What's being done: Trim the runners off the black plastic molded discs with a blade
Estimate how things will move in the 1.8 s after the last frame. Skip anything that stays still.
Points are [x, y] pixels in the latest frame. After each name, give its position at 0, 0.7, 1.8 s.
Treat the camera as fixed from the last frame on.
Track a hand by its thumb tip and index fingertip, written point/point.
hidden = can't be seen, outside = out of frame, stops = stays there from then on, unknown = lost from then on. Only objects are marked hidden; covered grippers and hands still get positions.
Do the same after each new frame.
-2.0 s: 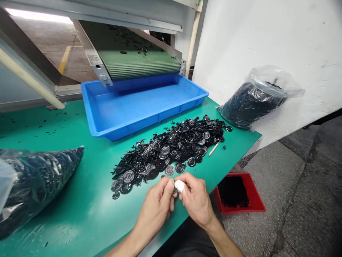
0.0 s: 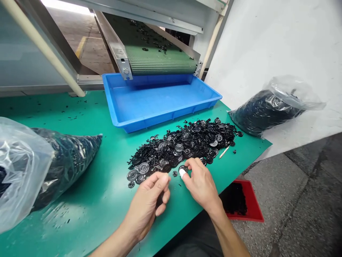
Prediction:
handful of black plastic discs: [159, 200] [170, 195] [107, 222]
left hand: [169, 173]/[169, 183] [176, 179]/[173, 195] [118, 184]/[126, 195]
right hand: [186, 170]/[184, 169] [182, 190]/[171, 185] [154, 184]/[140, 188]

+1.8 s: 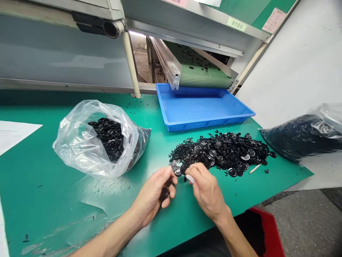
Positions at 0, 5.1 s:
left hand: [173, 167]/[175, 178] outside
right hand: [195, 176]/[183, 176] outside

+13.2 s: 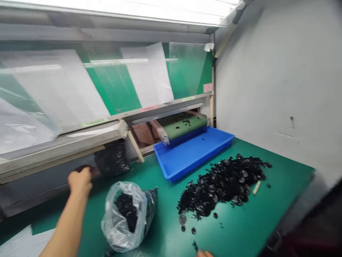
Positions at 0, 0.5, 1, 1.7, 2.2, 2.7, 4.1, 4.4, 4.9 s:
empty clear plastic bag: hidden hidden [287, 236] outside outside outside outside outside outside
white drawer with metal handle: hidden [276, 227] outside outside [279, 244] [259, 224] stops

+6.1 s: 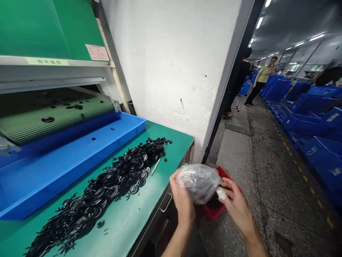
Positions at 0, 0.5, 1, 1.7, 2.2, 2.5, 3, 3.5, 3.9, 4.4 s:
empty clear plastic bag: [199, 182] [187, 128] [173, 125] [173, 129] [174, 128] [176, 130] stops
black plastic disc: hidden hidden hidden hidden hidden hidden [132, 193] [134, 202] [119, 222] [102, 253]
left hand: [183, 180]/[183, 175] [170, 119]/[175, 122] [180, 129]/[180, 128] [178, 138]/[177, 133] [178, 138]/[178, 134] [155, 137]/[161, 137] [108, 220]/[114, 221] [105, 215]/[119, 212] [112, 216]/[116, 219] [94, 249]/[106, 242]
right hand: [216, 191]/[222, 179] [206, 129]/[207, 125] [190, 124]/[188, 123] [179, 125]/[176, 119] [175, 131]/[172, 128] [178, 150]/[171, 149] [146, 186]/[137, 186] [138, 196]/[133, 194] [120, 227]/[111, 219] [106, 255]/[93, 254]

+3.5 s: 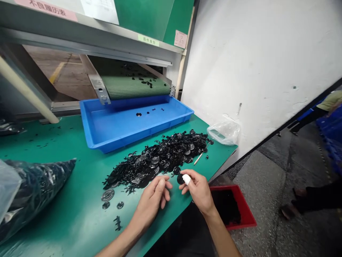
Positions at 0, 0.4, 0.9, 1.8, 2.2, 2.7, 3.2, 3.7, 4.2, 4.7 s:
black plastic disc: [181, 179] [173, 191] [160, 207] [159, 214] [71, 219] [108, 208] [137, 199] [160, 192] [161, 198] hidden
black plastic disc: [108, 195] [108, 195] [108, 195] [108, 195] [108, 195] [98, 207] [125, 207] hidden hidden hidden
black plastic disc: hidden hidden hidden hidden hidden hidden hidden [177, 171] [174, 177] [169, 193]
left hand: [167, 179]/[171, 182] [172, 183]/[169, 186] [157, 201]/[159, 200] [155, 204]/[162, 199] [74, 210]/[87, 207] [85, 204]/[91, 216] [126, 196]/[122, 221] [160, 178]/[164, 184] [166, 178]/[168, 183] [170, 183]/[167, 194]
right hand: [186, 176]/[180, 172] [172, 195]/[166, 184] [162, 211]/[154, 204] [160, 209]/[154, 214] [134, 194]/[121, 194] [109, 205]/[106, 207] [131, 200]/[125, 194] [182, 174]/[177, 168] [178, 176]/[175, 180] [171, 196]/[163, 191]

